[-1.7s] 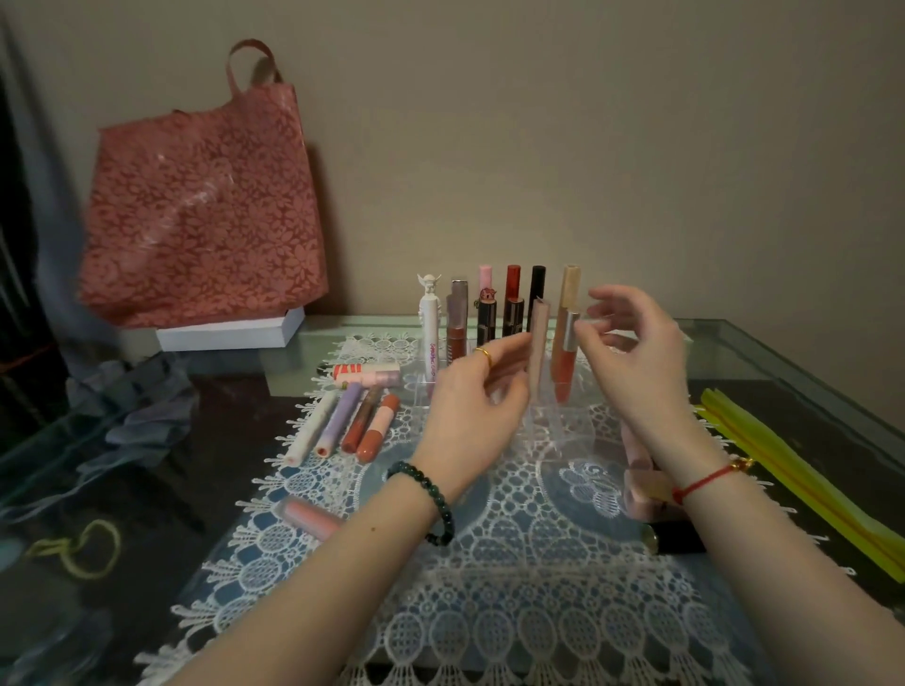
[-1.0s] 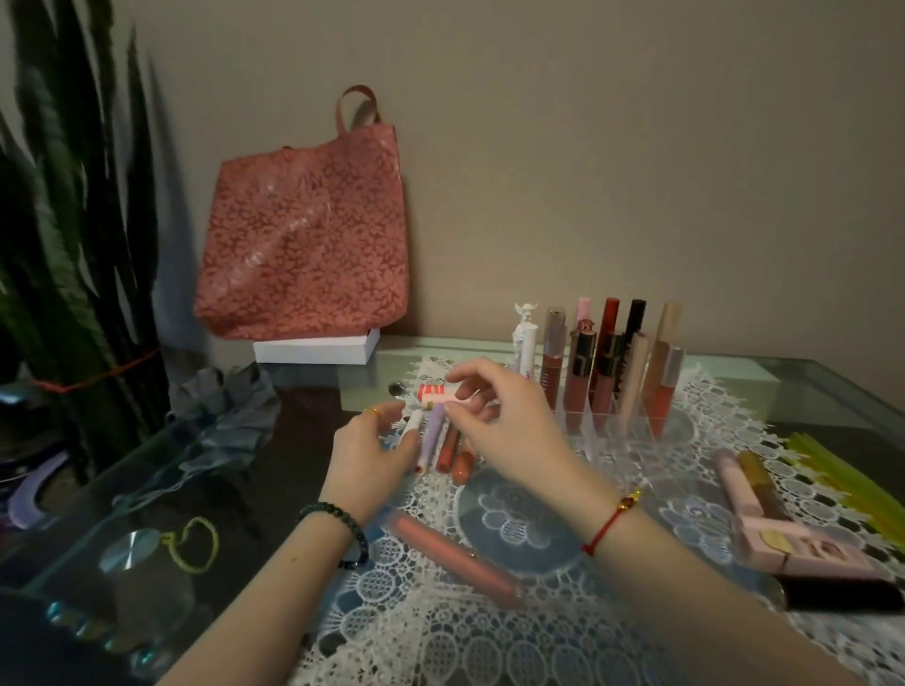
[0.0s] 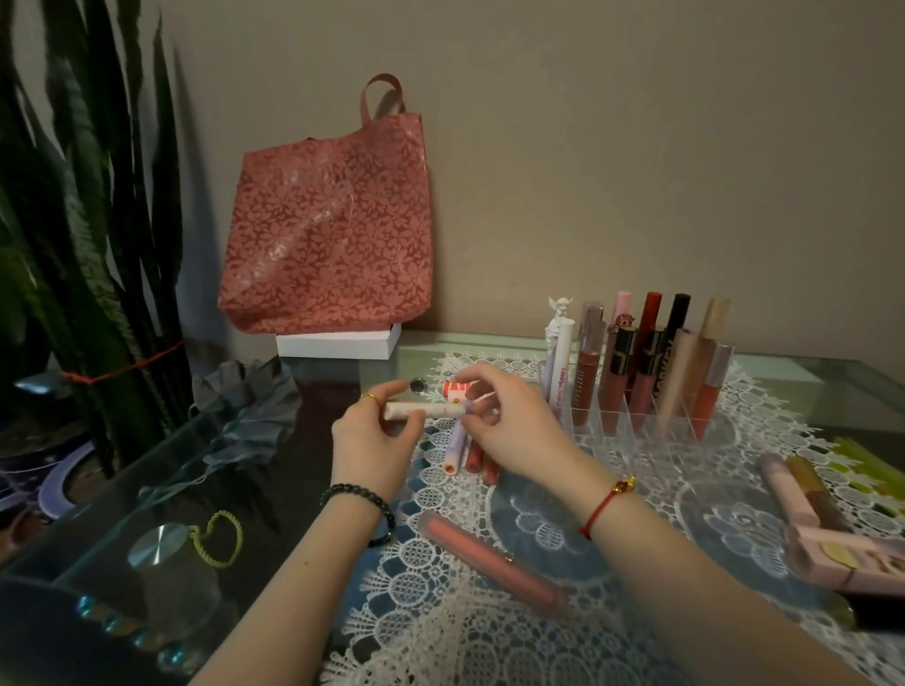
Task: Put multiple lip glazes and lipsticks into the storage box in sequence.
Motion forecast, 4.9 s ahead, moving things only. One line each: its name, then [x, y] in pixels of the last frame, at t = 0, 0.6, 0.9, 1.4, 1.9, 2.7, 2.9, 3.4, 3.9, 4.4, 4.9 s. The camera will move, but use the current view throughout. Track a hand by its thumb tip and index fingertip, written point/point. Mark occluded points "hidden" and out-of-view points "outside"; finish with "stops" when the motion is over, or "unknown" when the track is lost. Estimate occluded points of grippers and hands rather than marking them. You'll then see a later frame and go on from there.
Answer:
slim white lip glaze tube: [428, 410] [488, 362] [542, 353] [598, 369] [581, 389] [576, 407] stops
lavender lip glaze tube: [455, 446] [455, 446] [455, 446] [455, 446] [455, 446] [455, 446] [455, 446] [455, 446] [459, 425] [467, 364] [569, 364]
left hand: [418, 407]/[410, 380] [468, 341]/[458, 326] [516, 343]/[499, 323] [590, 398]/[579, 379] [580, 400]/[577, 380] [572, 408]/[563, 391] [572, 409]/[561, 390] [479, 384]/[456, 361] [475, 404]/[446, 424] [462, 380]/[443, 358] [558, 397]/[560, 368]
right hand: [463, 408]/[450, 371] [503, 371]/[499, 364] [574, 372]/[570, 356] [590, 362]/[600, 331] [566, 378]/[570, 348] [562, 391]/[570, 363] [560, 394]/[569, 364] [582, 393]/[590, 363] [588, 396]/[590, 370] [590, 385]/[595, 355] [561, 387]/[570, 342]

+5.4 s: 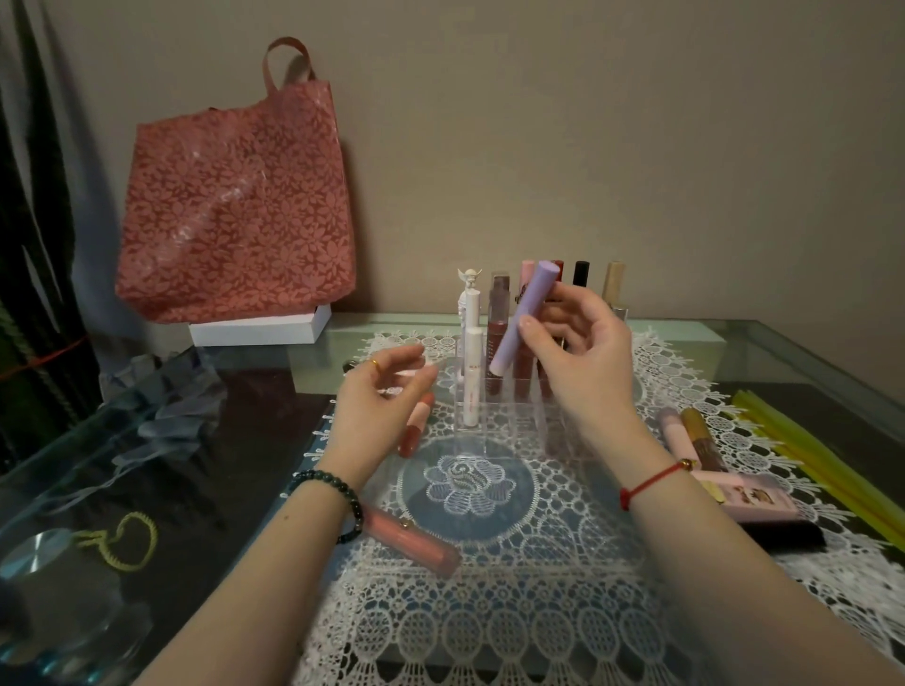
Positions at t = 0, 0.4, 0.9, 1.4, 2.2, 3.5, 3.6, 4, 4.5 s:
lavender lip glaze tube: [523, 318] [509, 354] [502, 371] stops
reddish-brown lip glaze with silver cap: [389, 420] [389, 420] [389, 420] [389, 420] [389, 420] [466, 340] [479, 341] [556, 313] [534, 358]
left hand: [435, 365]/[428, 344] [455, 397]/[452, 376] [457, 406]/[456, 382] [458, 405]/[457, 382] [388, 373]/[389, 356] [465, 376]/[451, 343] [475, 381]/[464, 348] [490, 416]/[460, 348] [484, 435]/[459, 366]
right hand: [519, 316]/[535, 282] [504, 352]/[514, 320] [498, 365]/[505, 335] [498, 367]/[506, 333] [511, 358]/[520, 327] [470, 348]/[485, 305] [469, 350]/[484, 310] [556, 309]/[571, 270] [529, 354]/[534, 320]

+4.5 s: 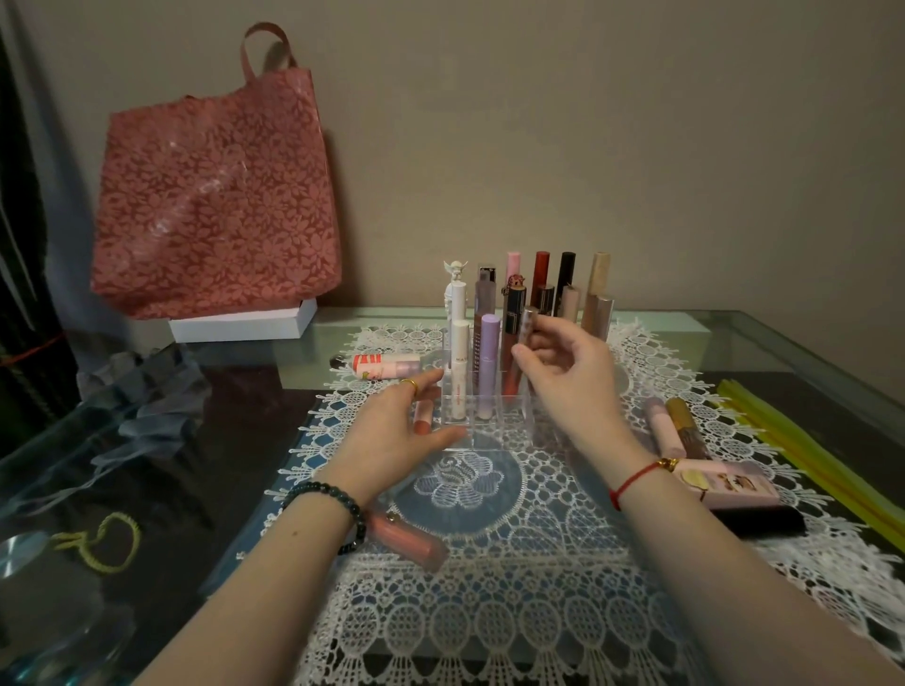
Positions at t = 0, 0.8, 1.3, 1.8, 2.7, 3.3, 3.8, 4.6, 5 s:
reddish-brown lip glaze with silver cap: [520, 349] [512, 370] stops
orange lip glaze with pale pink band: [426, 412] [426, 412] [426, 412] [426, 412] [367, 353] [491, 323] [562, 340] [549, 372] [547, 371]
left hand: [471, 428]/[446, 358] [470, 426]/[449, 358] [469, 427]/[448, 359] [457, 385]/[445, 354] [362, 356]/[347, 332] [471, 369]/[455, 321] [478, 429]/[440, 366] [467, 424]/[442, 374] [469, 424]/[445, 374]
right hand: [516, 345]/[521, 311] [509, 360]/[514, 330] [508, 360]/[515, 324] [518, 339]/[525, 310] [507, 310]/[509, 285] [486, 321]/[497, 285] [557, 336]/[565, 300] [542, 364]/[546, 332] [541, 363]/[545, 330]

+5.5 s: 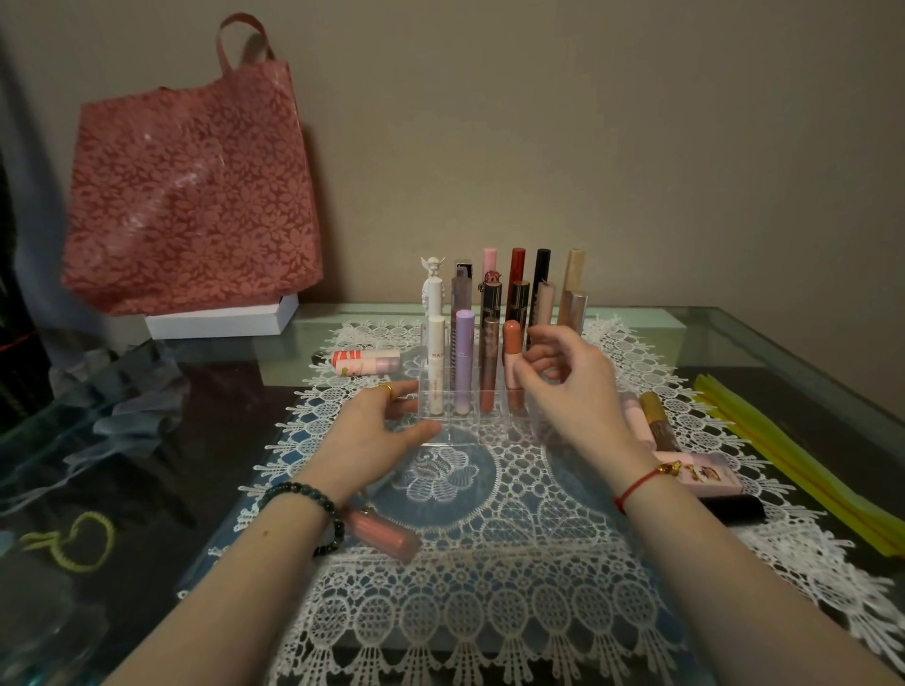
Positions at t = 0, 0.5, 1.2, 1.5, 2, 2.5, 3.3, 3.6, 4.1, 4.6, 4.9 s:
long frosted pink lip glaze: [371, 529] [371, 529] [371, 529] [361, 511] [495, 308] [571, 320] [548, 357] stops
left hand: [444, 420]/[422, 370] [442, 418]/[421, 368] [321, 535]/[339, 478] [326, 520]/[332, 491] [474, 344]/[461, 324] [469, 333]/[443, 292] [487, 427]/[437, 346] [487, 434]/[433, 353] stops
right hand: [513, 355]/[523, 322] [524, 346]/[529, 315] [311, 534]/[321, 490] [352, 530]/[338, 499] [495, 314]/[506, 282] [568, 316]/[578, 277] [543, 358]/[549, 316] [543, 357]/[550, 312] [543, 353]/[552, 313] [653, 317]/[655, 291] [672, 388]/[669, 364]

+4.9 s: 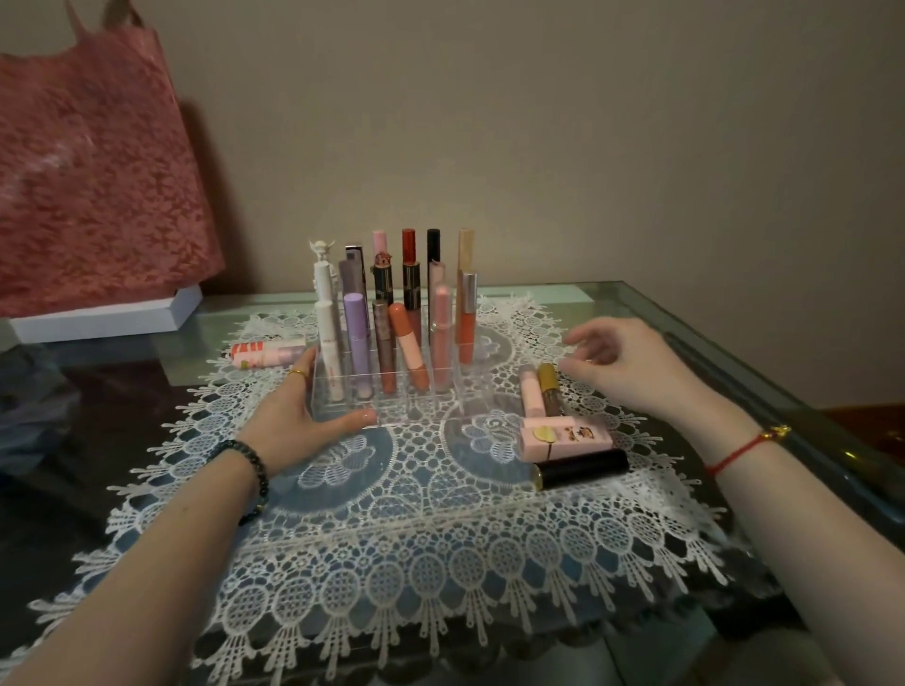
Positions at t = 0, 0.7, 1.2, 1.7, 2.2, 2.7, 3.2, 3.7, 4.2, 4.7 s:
short lip glaze with gold cap: [550, 389] [559, 369] [483, 310] [471, 344] stops
black lipstick tube: [581, 470] [581, 470] [581, 470] [581, 470] [581, 470] [581, 470] [581, 470] [581, 470] [568, 448] [349, 309]
left hand: [384, 418]/[332, 338] [381, 416]/[333, 337] [381, 417]/[330, 336] [382, 415]/[334, 335] [380, 415]/[331, 334] [385, 416]/[335, 335] [339, 325]/[277, 267] [581, 496]/[593, 447] [559, 471]/[570, 431] [378, 341]/[373, 306]
right hand: [553, 358]/[553, 336] [548, 373]/[557, 358] [473, 306]/[486, 275] [463, 334]/[472, 309] [459, 342]/[467, 323] [483, 312]/[495, 287] [560, 359]/[558, 324] [586, 488]/[574, 455] [572, 448]/[553, 427] [358, 301]/[361, 259]

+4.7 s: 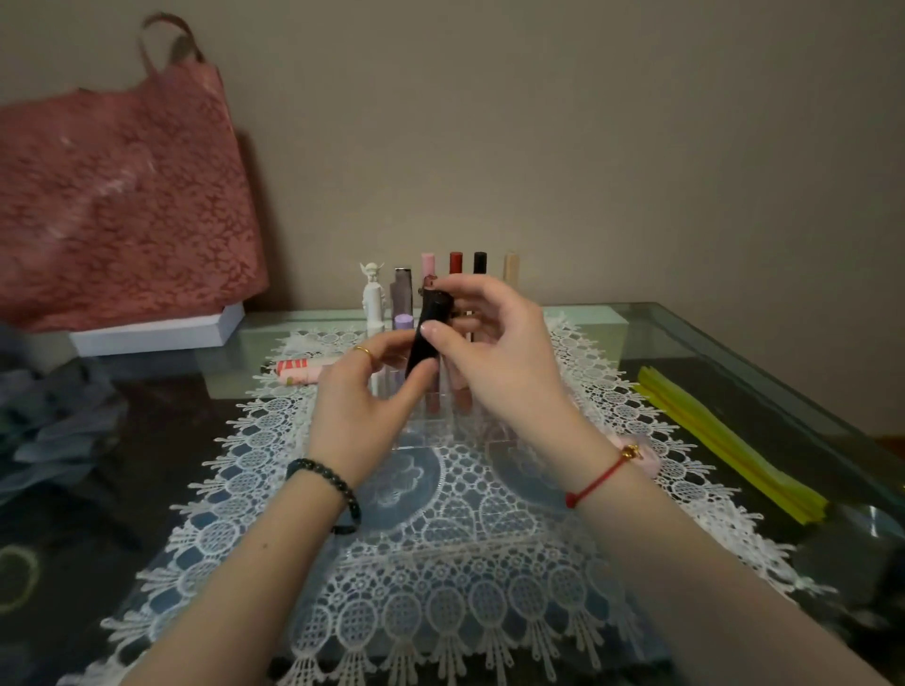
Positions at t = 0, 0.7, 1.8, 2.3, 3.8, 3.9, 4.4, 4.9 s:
black lipstick tube: [427, 334] [382, 389] [380, 403] stops
pale pink lipstick with translucent end: [572, 415] [572, 415] [572, 415] [572, 415] [489, 342] [462, 329] [417, 355] [410, 394]
left hand: [437, 363]/[432, 328] [395, 388]/[382, 372] [386, 351]/[363, 322] [566, 408]/[573, 363] [502, 379]/[485, 352] [477, 365]/[457, 338] [362, 350]/[357, 326] [406, 421]/[364, 352]
right hand: [422, 324]/[426, 284] [375, 370]/[372, 338] [432, 329]/[430, 302] [579, 350]/[583, 335] [491, 327]/[490, 292] [462, 318]/[461, 279] [413, 349]/[416, 307] [407, 385]/[407, 347]

